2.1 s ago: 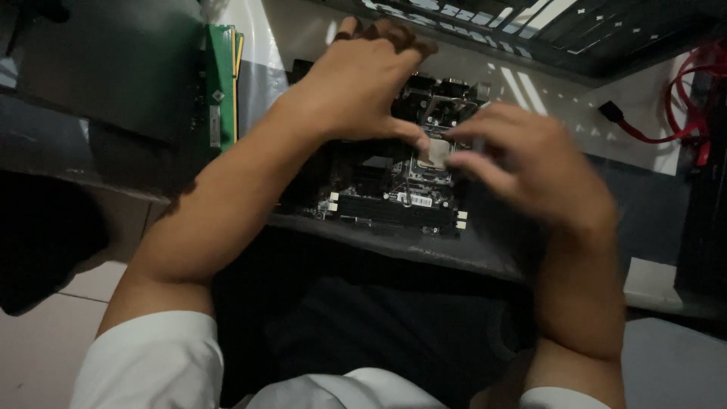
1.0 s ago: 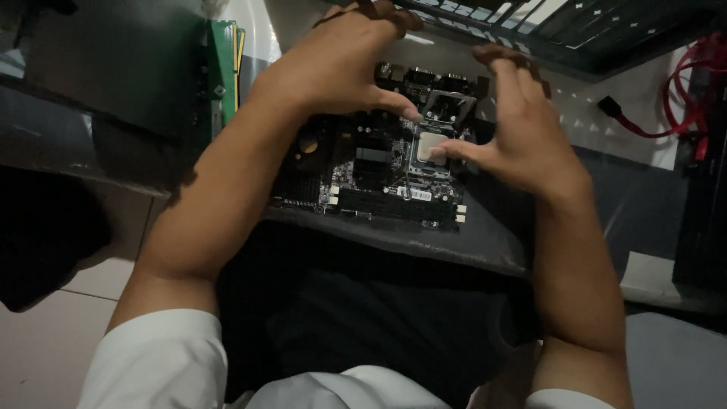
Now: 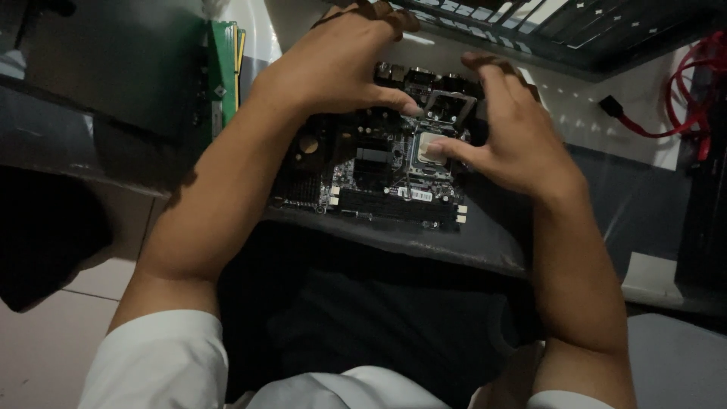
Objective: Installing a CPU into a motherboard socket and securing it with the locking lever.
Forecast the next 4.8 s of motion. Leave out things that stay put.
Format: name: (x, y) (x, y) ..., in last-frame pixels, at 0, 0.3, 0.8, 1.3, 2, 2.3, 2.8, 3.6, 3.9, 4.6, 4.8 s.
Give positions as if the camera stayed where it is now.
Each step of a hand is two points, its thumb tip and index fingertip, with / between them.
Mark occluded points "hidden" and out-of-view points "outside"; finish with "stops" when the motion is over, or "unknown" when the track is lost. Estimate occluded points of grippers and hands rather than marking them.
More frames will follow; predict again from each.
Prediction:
metal socket load plate: (450, 108) (450, 108) (450, 108) (445, 108) (439, 123) (435, 147) stops
right hand: (431, 150)/(467, 63) (431, 153)/(469, 62) (432, 153)/(466, 64) (467, 106)/(474, 80) (460, 135)/(465, 125) (455, 169)/(456, 151) (453, 180)/(450, 164) (446, 163)/(473, 146) (439, 167)/(472, 145) stops

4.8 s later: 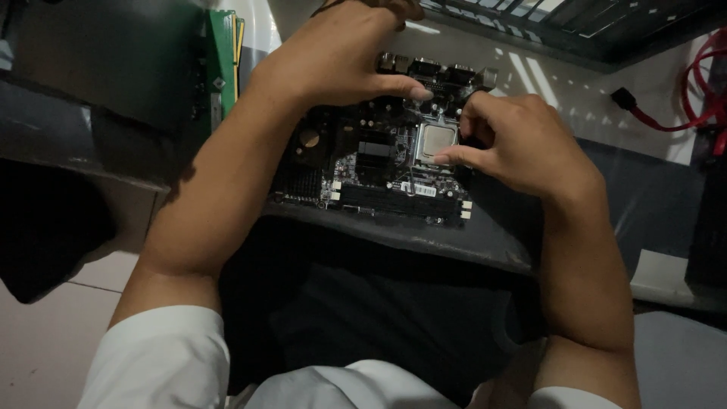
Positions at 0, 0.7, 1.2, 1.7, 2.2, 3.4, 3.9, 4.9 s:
left hand: (418, 102)/(414, 20) (416, 101)/(412, 23) (417, 102)/(411, 24) (416, 102)/(411, 23) (420, 103)/(407, 28) (425, 151)/(410, 44) (419, 153)/(403, 50) (408, 154)/(383, 55)
right hand: (440, 163)/(474, 140) (440, 164)/(472, 140) (426, 194)/(458, 154) (420, 203)/(450, 162) (427, 153)/(458, 137) (458, 127)/(498, 141) (440, 121)/(483, 138) (454, 133)/(466, 105)

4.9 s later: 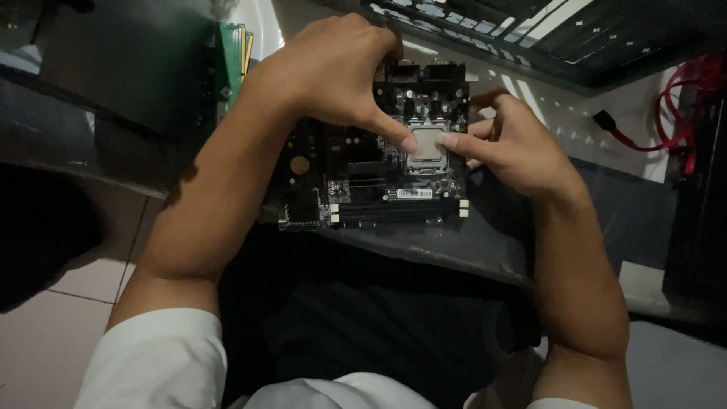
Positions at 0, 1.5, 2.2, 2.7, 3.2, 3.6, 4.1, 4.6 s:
black motherboard: (375, 145) (418, 171) (420, 160) (435, 147) (432, 156) (427, 156) (427, 154) (438, 160)
square silver CPU: (427, 144) (459, 148) (458, 133) (461, 106) (453, 116) (450, 117) (448, 113) (453, 117)
metal socket load plate: (427, 148) (458, 150) (459, 134) (461, 107) (454, 117) (450, 118) (449, 115) (454, 118)
thin metal locking lever: (402, 174) (467, 201) (473, 189) (501, 153) (494, 160) (490, 162) (488, 159) (497, 155)
left hand: (406, 159)/(382, 64) (446, 119)/(407, 108) (444, 121)/(437, 102) (436, 96)/(426, 96) (429, 112)/(415, 101) (427, 111)/(415, 81) (425, 106)/(412, 66) (430, 112)/(410, 57)
right hand: (451, 140)/(461, 113) (468, 117)/(456, 115) (514, 98)/(503, 126) (519, 90)/(519, 114) (532, 83)/(500, 98) (520, 91)/(502, 107) (527, 91)/(518, 118) (518, 96)/(513, 108)

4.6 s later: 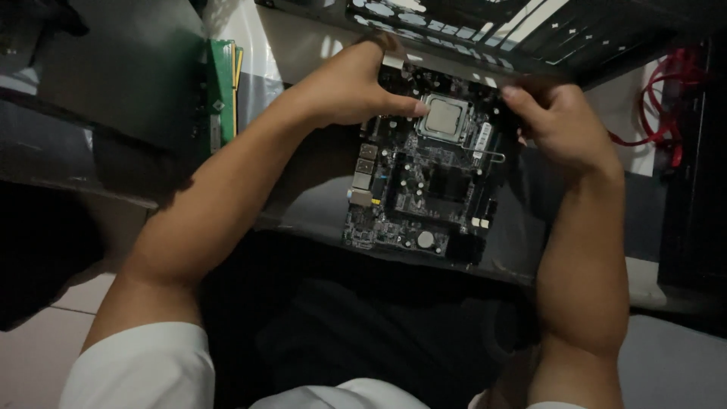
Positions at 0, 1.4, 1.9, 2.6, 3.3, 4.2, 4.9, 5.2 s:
thin metal locking lever: (485, 153) (472, 146) (473, 130) (461, 129) (457, 144) (443, 141) (437, 148) (434, 146)
left hand: (420, 113)/(398, 59) (405, 108)/(386, 53) (406, 110)/(384, 54) (450, 112)/(398, 69) (455, 140)/(393, 55) (429, 142)/(396, 74) (443, 143)/(401, 77) (435, 144)/(401, 78)
right hand: (509, 94)/(504, 106) (490, 134)/(485, 129) (490, 106)/(488, 98) (447, 111)/(478, 103) (443, 111)/(481, 104) (449, 141)/(469, 91) (448, 151)/(472, 93) (447, 152)/(469, 92)

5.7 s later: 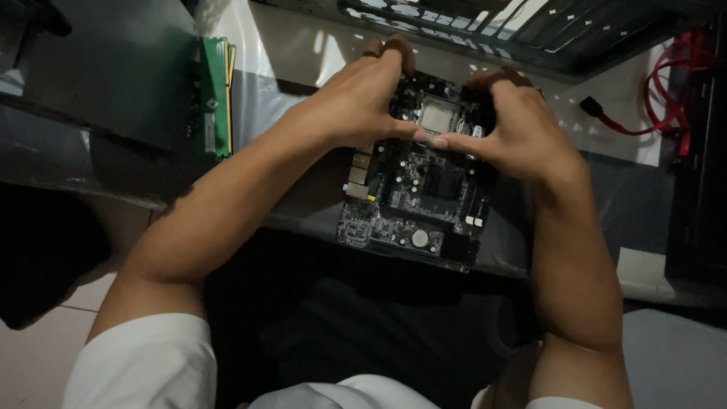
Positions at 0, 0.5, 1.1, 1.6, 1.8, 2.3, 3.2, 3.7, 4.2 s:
left hand: (424, 143)/(399, 79) (417, 147)/(402, 78) (402, 155)/(407, 74) (408, 154)/(406, 73) (415, 157)/(409, 70) (424, 156)/(402, 77) (420, 151)/(401, 68) (428, 141)/(415, 61) (428, 71)/(404, 83)
right hand: (439, 147)/(473, 92) (439, 150)/(473, 96) (439, 148)/(477, 96) (463, 110)/(476, 99) (469, 101)/(478, 95) (483, 93)/(487, 94) (482, 85)/(486, 84) (482, 89)/(493, 85) (492, 77)/(490, 87)

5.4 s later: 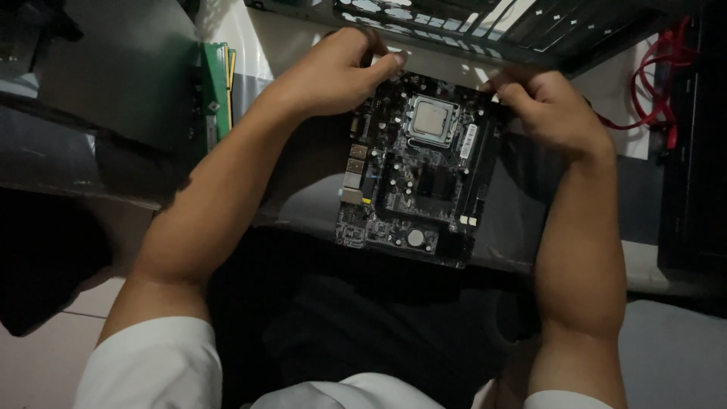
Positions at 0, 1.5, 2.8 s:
square silver CPU: (429, 118) (419, 123) (455, 126)
metal socket load plate: (431, 119) (420, 124) (456, 127)
thin metal locking lever: (425, 144) (416, 151) (440, 153)
left hand: (398, 62)/(384, 72) (388, 100)/(385, 81) (429, 52)/(421, 68)
right hand: (502, 91)/(485, 92) (484, 97)/(489, 98) (501, 117)/(494, 101)

